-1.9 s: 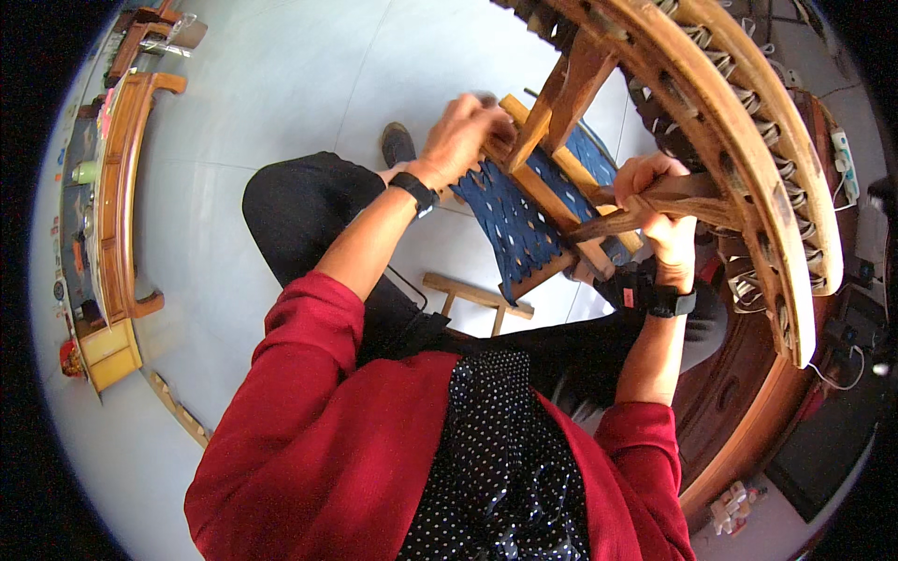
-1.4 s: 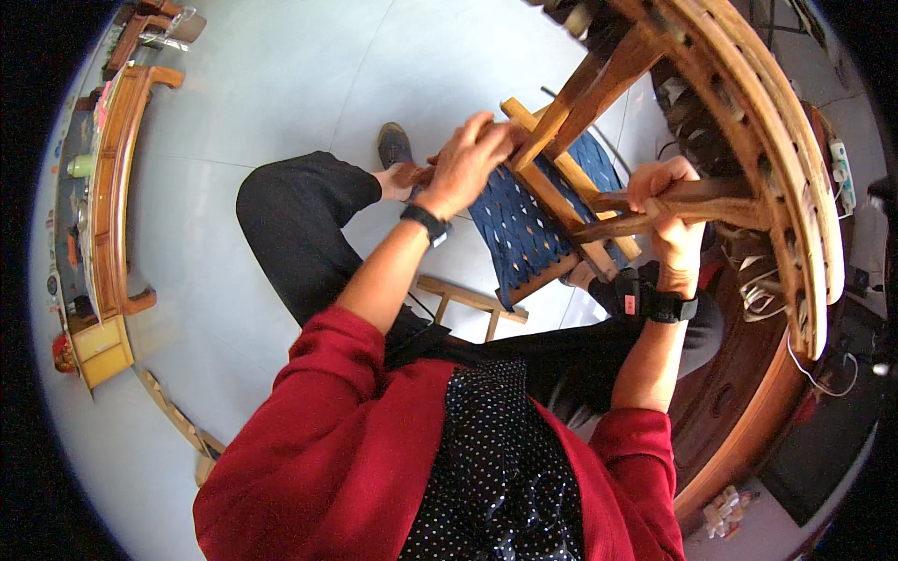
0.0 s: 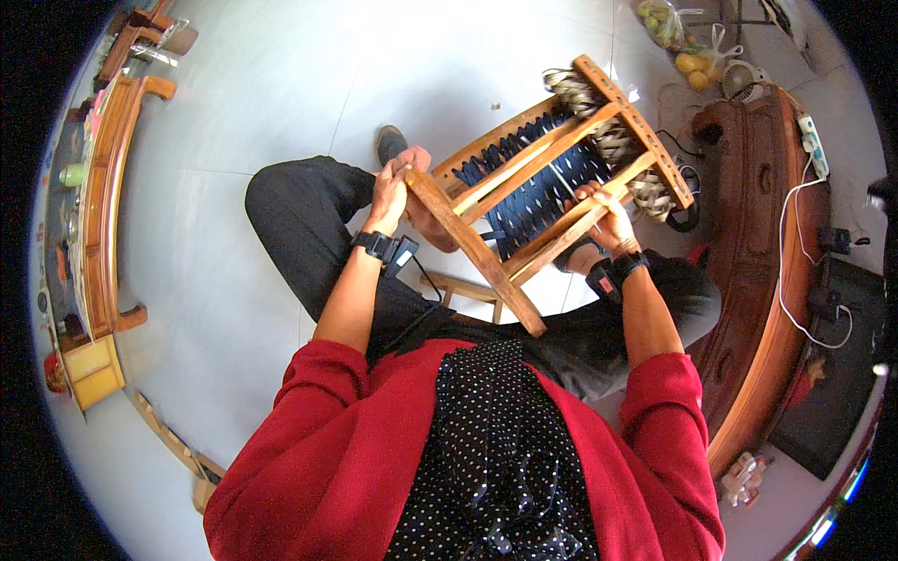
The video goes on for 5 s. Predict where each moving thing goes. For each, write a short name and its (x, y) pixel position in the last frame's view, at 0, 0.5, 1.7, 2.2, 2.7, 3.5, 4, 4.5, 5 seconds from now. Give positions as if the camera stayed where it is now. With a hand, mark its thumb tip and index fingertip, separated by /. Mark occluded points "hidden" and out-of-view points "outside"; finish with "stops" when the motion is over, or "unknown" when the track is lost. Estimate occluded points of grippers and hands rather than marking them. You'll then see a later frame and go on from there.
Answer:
wooden folding stool with beige woven straps: (551, 182) (550, 188) (562, 155) (563, 156) (586, 156) (578, 160) (564, 163) stops
brown cloth: (424, 199) (416, 177) (431, 190) (430, 184) (426, 176) (439, 174) (418, 170) (495, 123) (529, 77)
wooden folding stool with blue woven straps: (522, 189) (524, 189) (549, 167) (554, 159) stops
left hand: (408, 163)/(409, 160) (409, 155)/(415, 158) (431, 160)/(433, 158) (428, 160)/(428, 157) (421, 150)/(422, 148) (452, 166)/(441, 153) (411, 155)/(411, 130) (487, 125)/(499, 109) (515, 82)/(522, 69)
right hand: (596, 194)/(592, 186) (576, 207)/(573, 215) (603, 181)/(623, 158) (566, 151)/(580, 152) (590, 142)/(600, 147) (577, 161)/(584, 171) (564, 185)/(570, 187) (562, 188)/(568, 193) (564, 183)/(571, 194)

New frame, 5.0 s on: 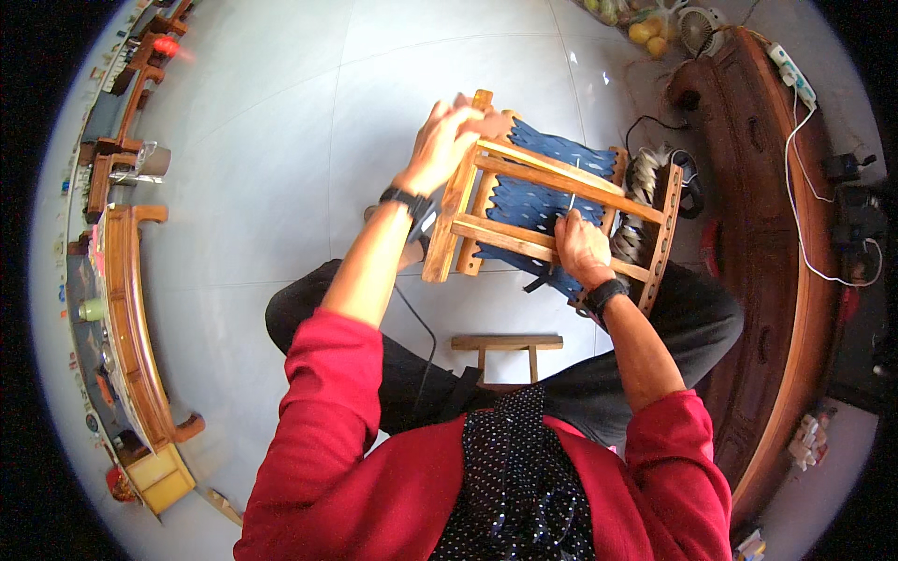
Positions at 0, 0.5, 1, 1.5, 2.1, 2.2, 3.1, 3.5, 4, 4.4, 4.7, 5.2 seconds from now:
brown cloth: (487, 125) (490, 113) (474, 142) (443, 252) (447, 248) (448, 245) (447, 247) (469, 182) (500, 88) (470, 165) (446, 228) (419, 303)
left hand: (475, 136)/(477, 119) (481, 116)/(484, 103) (462, 157)/(467, 142) (426, 267)/(432, 252) (437, 243)/(441, 229) (435, 243)/(438, 229) (433, 246)/(440, 230) (453, 183)/(461, 168) (489, 96)/(493, 82) (456, 178)/(460, 162) (440, 242)/(439, 229) (405, 274)/(405, 250)
right hand: (559, 220)/(570, 227) (557, 225)/(569, 231) (559, 214)/(569, 221) (560, 208)/(571, 215) (554, 207)/(568, 214) (559, 196)/(586, 185) (543, 213)/(555, 230) (543, 220)/(555, 245) (548, 218)/(556, 242) (548, 210)/(557, 228) (549, 206)/(559, 219) (549, 201)/(560, 216)

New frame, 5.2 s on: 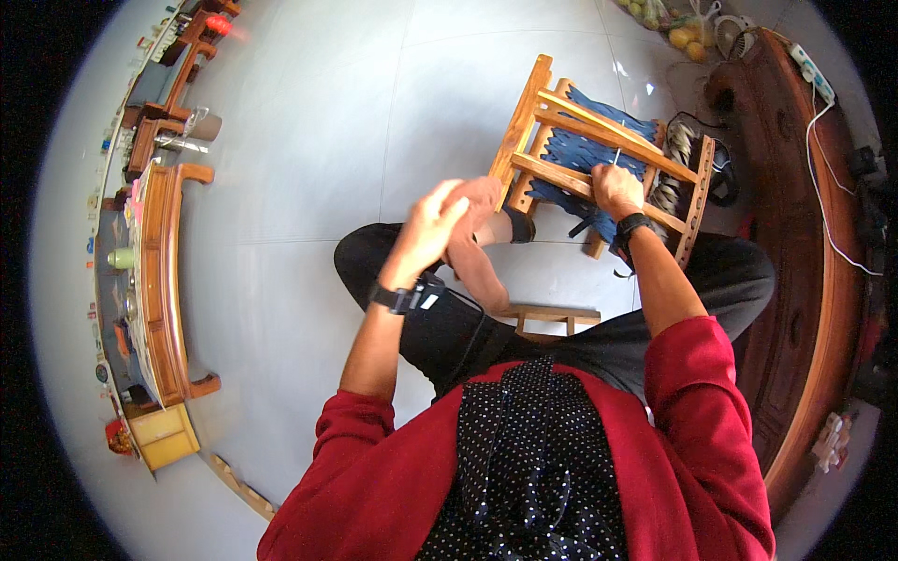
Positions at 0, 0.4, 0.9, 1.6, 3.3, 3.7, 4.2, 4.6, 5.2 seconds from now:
brown cloth: (474, 231) (472, 255) (457, 146) (552, 59) (516, 150) (551, 66) (533, 104) (511, 158) (494, 211)
left hand: (464, 199)/(466, 181) (473, 276)/(468, 228) (462, 143)/(444, 120) (551, 68)/(546, 50) (512, 157)/(509, 142) (547, 74)/(545, 56) (526, 119)/(520, 105) (503, 177)/(498, 160) (490, 228)/(485, 211)
right hand: (596, 166)/(605, 184) (594, 167)/(602, 186) (593, 169)/(601, 190) (591, 180)/(600, 205) (595, 172)/(601, 194) (594, 176)/(601, 198) (597, 170)/(604, 190) (597, 166)/(605, 187) (596, 166)/(605, 183)

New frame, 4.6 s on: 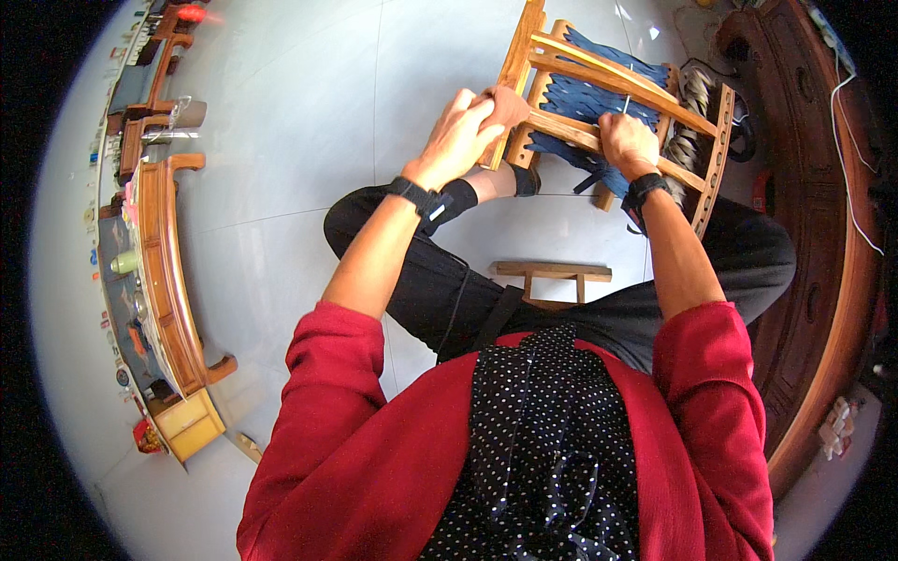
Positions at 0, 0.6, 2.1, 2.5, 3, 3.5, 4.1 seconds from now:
brown cloth: (507, 108) (491, 168) (604, 142) (518, 111) (514, 88) (550, 97) (638, 191)
left hand: (498, 129)/(492, 111) (488, 187)/(481, 168) (597, 161)/(588, 141) (515, 126)/(503, 109) (517, 97)/(505, 80) (547, 126)/(539, 98) (629, 210)/(626, 200)
right hand: (604, 114)/(614, 136) (604, 113)/(614, 132) (690, 160)/(687, 161) (690, 161)/(687, 161) (672, 165)/(671, 165) stops

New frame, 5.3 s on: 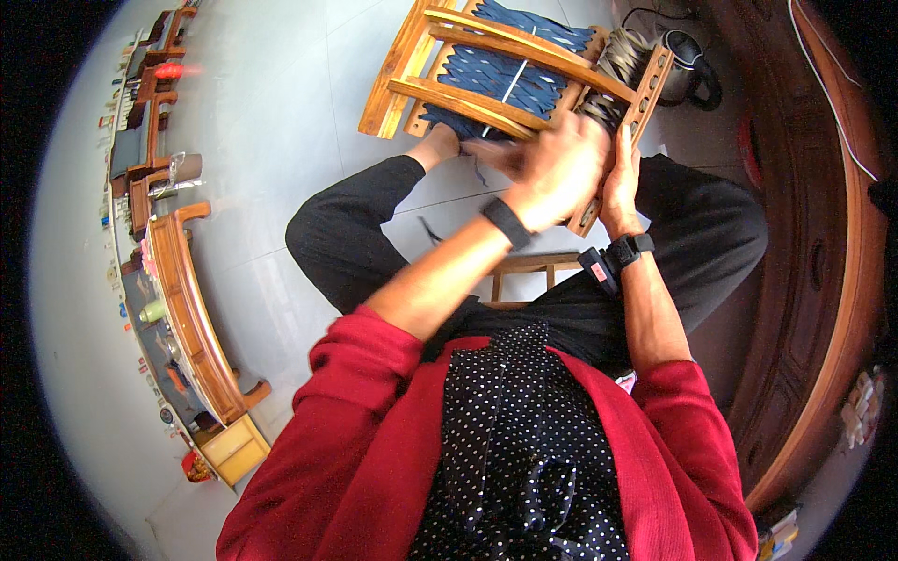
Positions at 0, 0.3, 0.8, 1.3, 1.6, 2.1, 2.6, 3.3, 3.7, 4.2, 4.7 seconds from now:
brown cloth: (508, 154) (554, 128) (448, 135) (508, 94) (482, 87) (441, 77) (468, 99) (468, 78) (493, 82) (470, 81) (526, 58)
left hand: (586, 143)/(578, 129) (549, 133)/(547, 107) (465, 87)/(454, 76) (536, 113)/(515, 101) (609, 157)/(597, 144) (440, 29)/(421, 10) (551, 54)/(550, 46) (447, 56)/(423, 48) (483, 72)/(481, 57) (451, 60)/(433, 47) (542, 88)/(536, 71)

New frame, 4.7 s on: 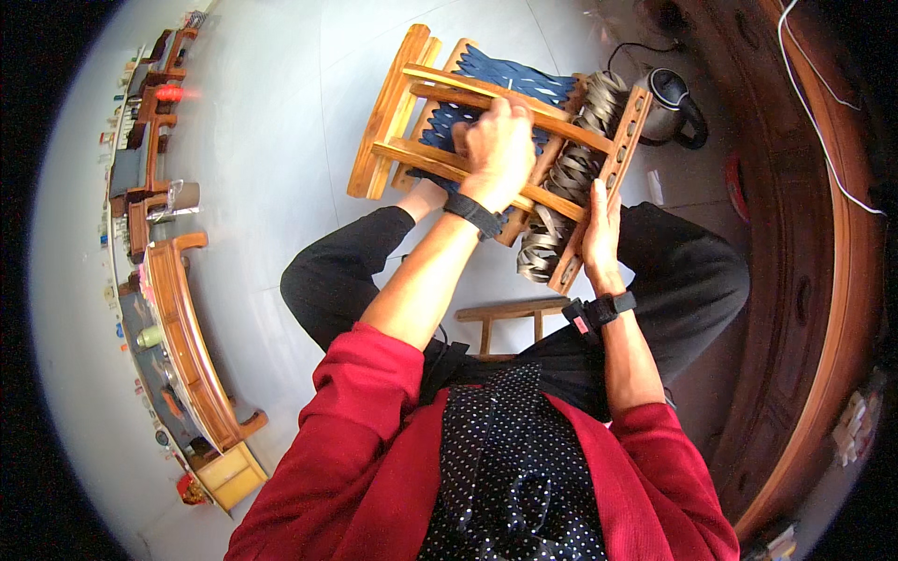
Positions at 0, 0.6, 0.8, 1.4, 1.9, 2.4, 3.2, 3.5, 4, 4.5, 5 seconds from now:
wooden folding stool with beige woven straps: (501, 140) (497, 135) (498, 132) (490, 141) (490, 141) (490, 141) (490, 141) (490, 141) (488, 132) (506, 128) (496, 121)
brown cloth: (511, 109) (614, 164) (530, 164) (452, 272) (456, 275) (465, 325) (440, 288) (458, 284) (453, 273) (444, 260) (457, 195)
left hand: (527, 140)/(521, 123) (601, 177)/(609, 153) (519, 165)/(528, 120) (464, 273)/(456, 256) (429, 293)/(423, 269) (453, 328)/(447, 254) (427, 283)/(438, 274) (435, 300)/(418, 222) (447, 266)/(459, 251) (439, 250)/(447, 239) (456, 202)/(453, 199)
right hand: (600, 182)/(598, 179) (607, 178)/(590, 179) (599, 175)/(593, 175) (505, 255)/(535, 200) (497, 239)/(492, 249) (448, 286)/(446, 294) (449, 305)/(459, 259) (470, 283)/(458, 269) (523, 197)/(517, 150) (557, 190)/(536, 151) (542, 181)/(529, 137)

